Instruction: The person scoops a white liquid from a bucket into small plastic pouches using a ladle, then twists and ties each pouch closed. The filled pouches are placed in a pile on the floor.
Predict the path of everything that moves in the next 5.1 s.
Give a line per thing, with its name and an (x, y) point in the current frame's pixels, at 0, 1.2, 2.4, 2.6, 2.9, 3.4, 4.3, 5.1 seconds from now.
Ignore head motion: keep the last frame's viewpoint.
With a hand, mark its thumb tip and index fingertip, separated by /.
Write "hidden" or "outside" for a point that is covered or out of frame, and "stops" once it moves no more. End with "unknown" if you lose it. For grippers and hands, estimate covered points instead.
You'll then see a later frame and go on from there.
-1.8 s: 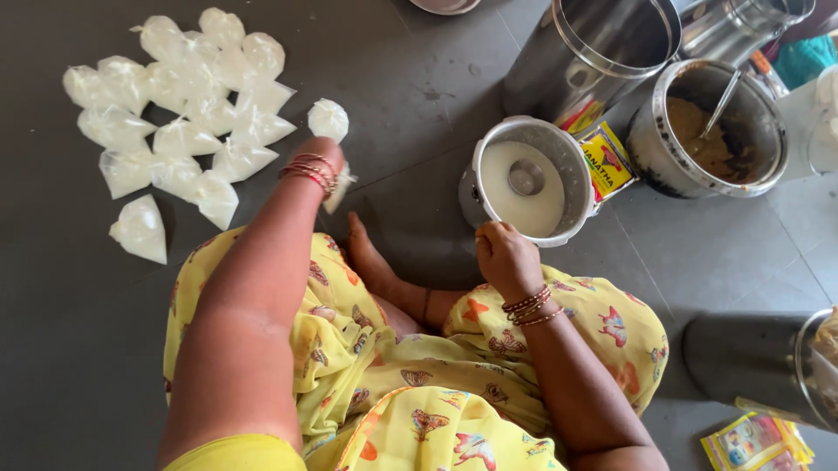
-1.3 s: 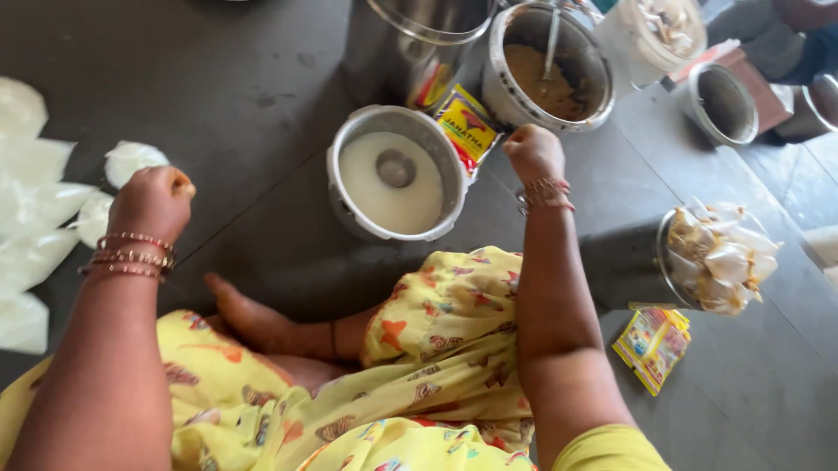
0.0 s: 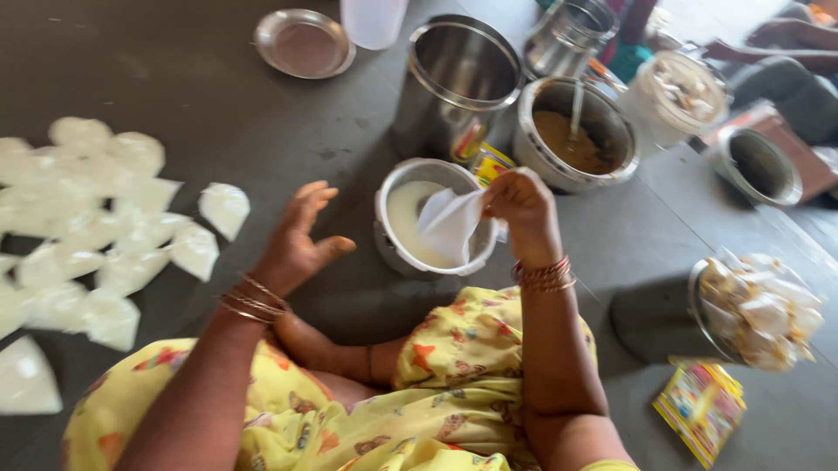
small clear plastic pouch: (449, 222) (366, 270) (333, 274) (329, 264) (337, 259) (322, 253) (349, 227) (372, 227)
left hand: (349, 247)/(327, 192) (362, 250)/(346, 226) (318, 261)/(319, 242) (310, 249)/(309, 238) (316, 256)/(313, 245) (292, 240)/(292, 231) (328, 253)/(335, 245) (345, 255)/(347, 220)
right hand: (493, 198)/(496, 186) (371, 269)/(367, 224) (353, 273)/(335, 266) (356, 276)/(338, 264) (360, 270)/(343, 230) (351, 267)/(336, 236) (383, 237)/(371, 228) (401, 249)/(387, 219)

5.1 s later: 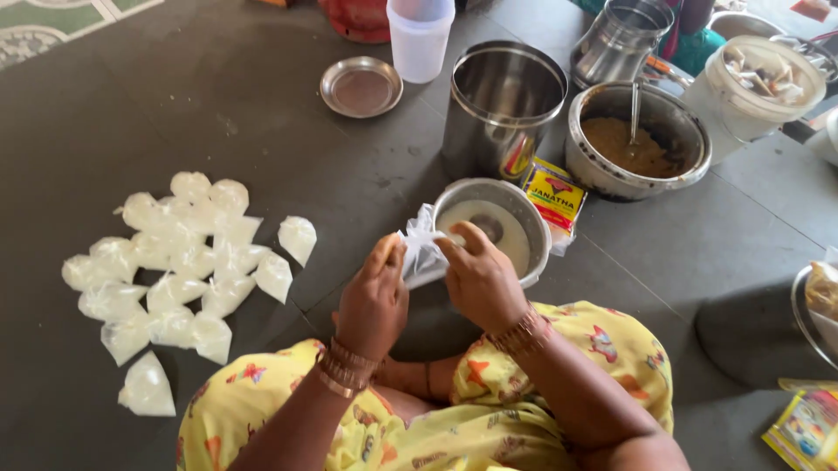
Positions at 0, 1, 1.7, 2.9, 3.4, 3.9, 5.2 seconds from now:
small clear plastic pouch: (423, 249) (396, 241) (392, 244) (412, 223) (450, 203) (470, 204) (431, 214)
small steel ladle: (486, 228) (486, 228) (482, 227) (475, 211) (493, 204) (490, 190) (463, 215)
left hand: (399, 276)/(400, 244) (388, 250)/(395, 221) (379, 252)/(385, 226) (400, 230)/(401, 213) (460, 213)/(462, 195) (471, 205)/(467, 173) (416, 217)/(411, 182)
right hand: (452, 268)/(437, 241) (518, 219)/(518, 216) (497, 226)/(496, 220) (499, 213)/(495, 200) (523, 201)/(517, 191) (513, 194)/(517, 190) (483, 215)/(478, 203)

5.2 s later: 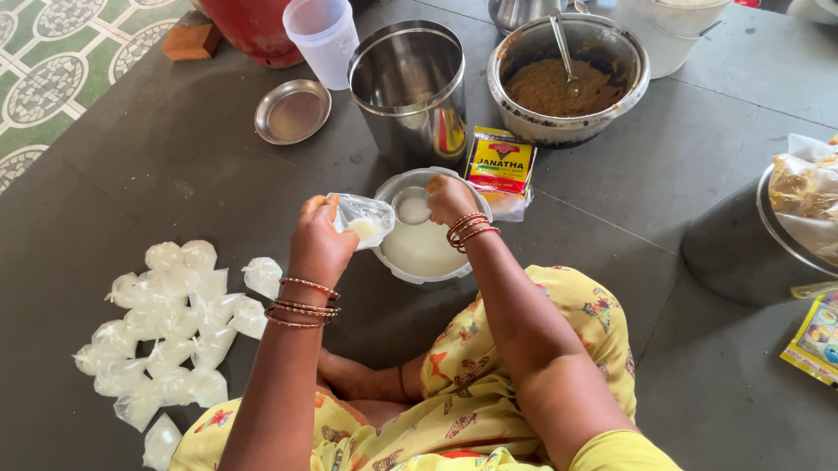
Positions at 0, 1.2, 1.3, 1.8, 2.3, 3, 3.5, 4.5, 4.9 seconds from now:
small clear plastic pouch: (363, 221) (392, 230) (402, 225) (406, 214) (362, 255) (372, 317) (371, 315) (363, 302) (375, 310)
small steel ladle: (412, 207) (435, 171) (437, 168) (416, 168) (446, 243) (421, 254) stops
left hand: (347, 229)/(334, 196) (380, 233)/(370, 203) (391, 229)/(381, 201) (400, 216)/(385, 186) (352, 267)/(337, 234) (348, 316)/(360, 297) (357, 311)/(349, 298) (342, 292)/(342, 292) (343, 303)/(343, 303)
right hand: (431, 201)/(425, 190) (457, 169)/(454, 161) (460, 164)/(457, 153) (438, 161)/(443, 150) (416, 217)/(432, 217) (389, 307)/(387, 303) (385, 306)/(381, 301) (383, 291)/(384, 286) (397, 293)/(393, 287)

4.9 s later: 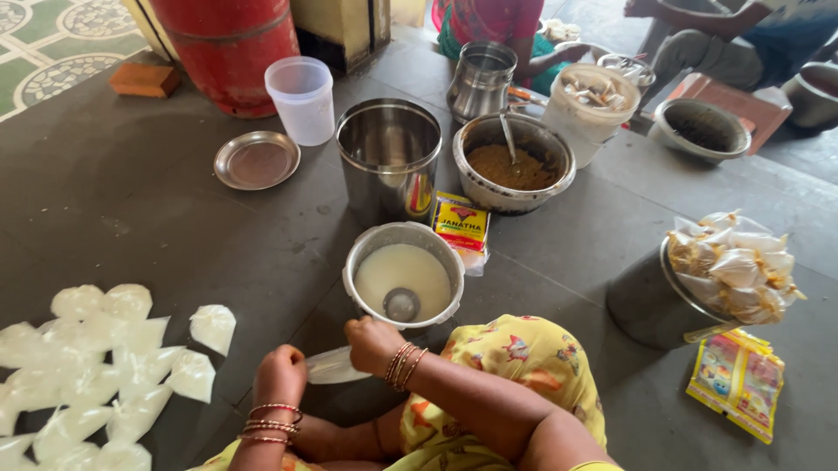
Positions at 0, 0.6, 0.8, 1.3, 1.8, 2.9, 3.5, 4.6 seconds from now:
small clear plastic pouch: (335, 366) (330, 370) (332, 365) (323, 355) (331, 373) (329, 359) (349, 399) (341, 374)
left hand: (298, 360)/(298, 360) (293, 356)/(295, 357) (297, 357)/(303, 356) (302, 352)/(300, 332) (316, 357)/(316, 356) (312, 340)/(315, 346) (331, 381)/(320, 403) (320, 355)/(322, 349)
right hand: (361, 348)/(357, 341) (354, 357)/(345, 352) (355, 347)/(346, 343) (351, 348)/(339, 329) (358, 350)/(351, 347) (348, 343)/(351, 338) (366, 392)/(375, 401) (369, 360)/(364, 351)

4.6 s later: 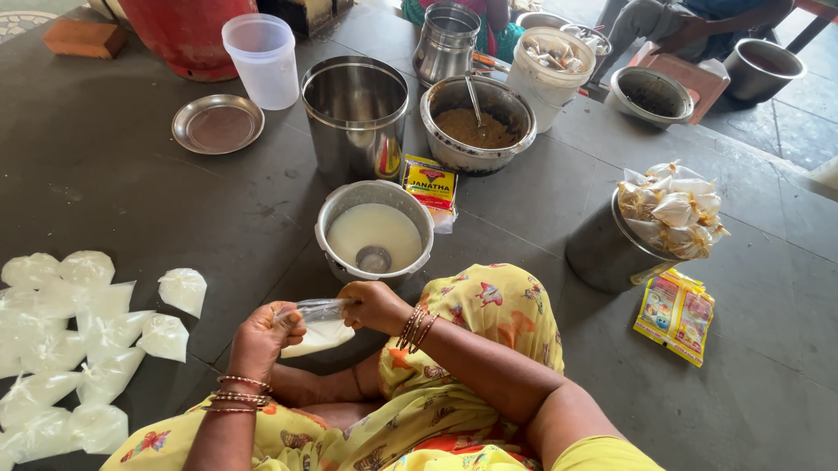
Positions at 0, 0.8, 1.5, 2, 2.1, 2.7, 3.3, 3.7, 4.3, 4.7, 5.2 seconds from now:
small clear plastic pouch: (316, 328) (316, 328) (330, 359) (330, 356) (329, 355) (311, 304) (337, 358) (324, 380) (317, 342) (311, 355) (289, 247)
left hand: (295, 310)/(296, 306) (294, 314)/(294, 336) (308, 349)/(303, 362) (312, 350)/(310, 369) (312, 347)/(309, 369) (267, 301)/(271, 300) (319, 349)/(312, 357) (293, 373)/(298, 360) (291, 357)/(290, 356) (277, 360)/(285, 367) (252, 295)/(262, 297)
right hand: (344, 313)/(338, 306) (335, 328)/(332, 312) (348, 352)/(354, 360) (343, 345)/(354, 361) (341, 344)/(354, 362) (337, 279)/(319, 272) (355, 343)/(354, 338) (361, 368)/(349, 362) (337, 315)/(335, 314) (352, 347)/(343, 334) (338, 262)/(331, 262)

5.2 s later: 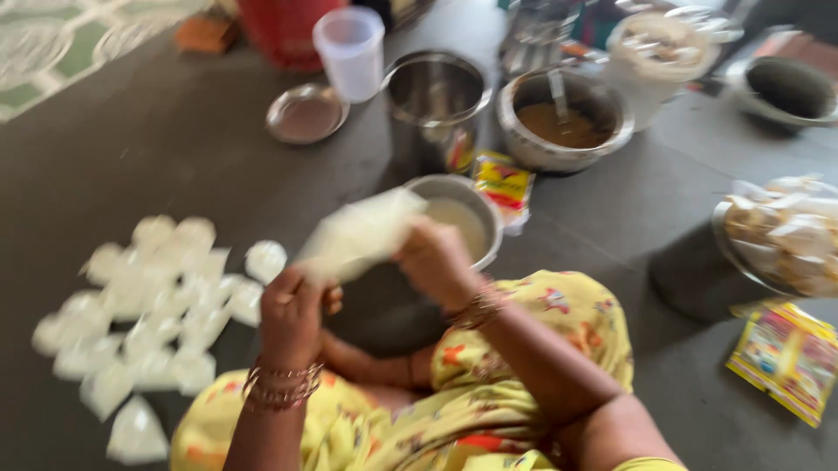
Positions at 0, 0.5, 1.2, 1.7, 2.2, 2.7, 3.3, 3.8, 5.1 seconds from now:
small clear plastic pouch: (360, 234) (397, 324) (392, 347) (383, 315) (399, 317) (393, 324) (366, 314) (376, 317) (373, 314)
left hand: (324, 276)/(332, 278) (375, 300)/(373, 309) (381, 320)/(378, 330) (370, 299)/(355, 297) (380, 305)/(372, 301) (375, 306)/(367, 307) (365, 307)/(353, 312) (359, 303)/(358, 303) (358, 309)/(359, 309)
right hand: (404, 253)/(397, 253) (425, 306)/(417, 301) (394, 313)/(382, 310) (380, 286)/(370, 278) (380, 287)/(377, 281) (383, 303)/(376, 288) (377, 306)/(364, 293) (378, 312)/(371, 289) (378, 312)/(368, 294)

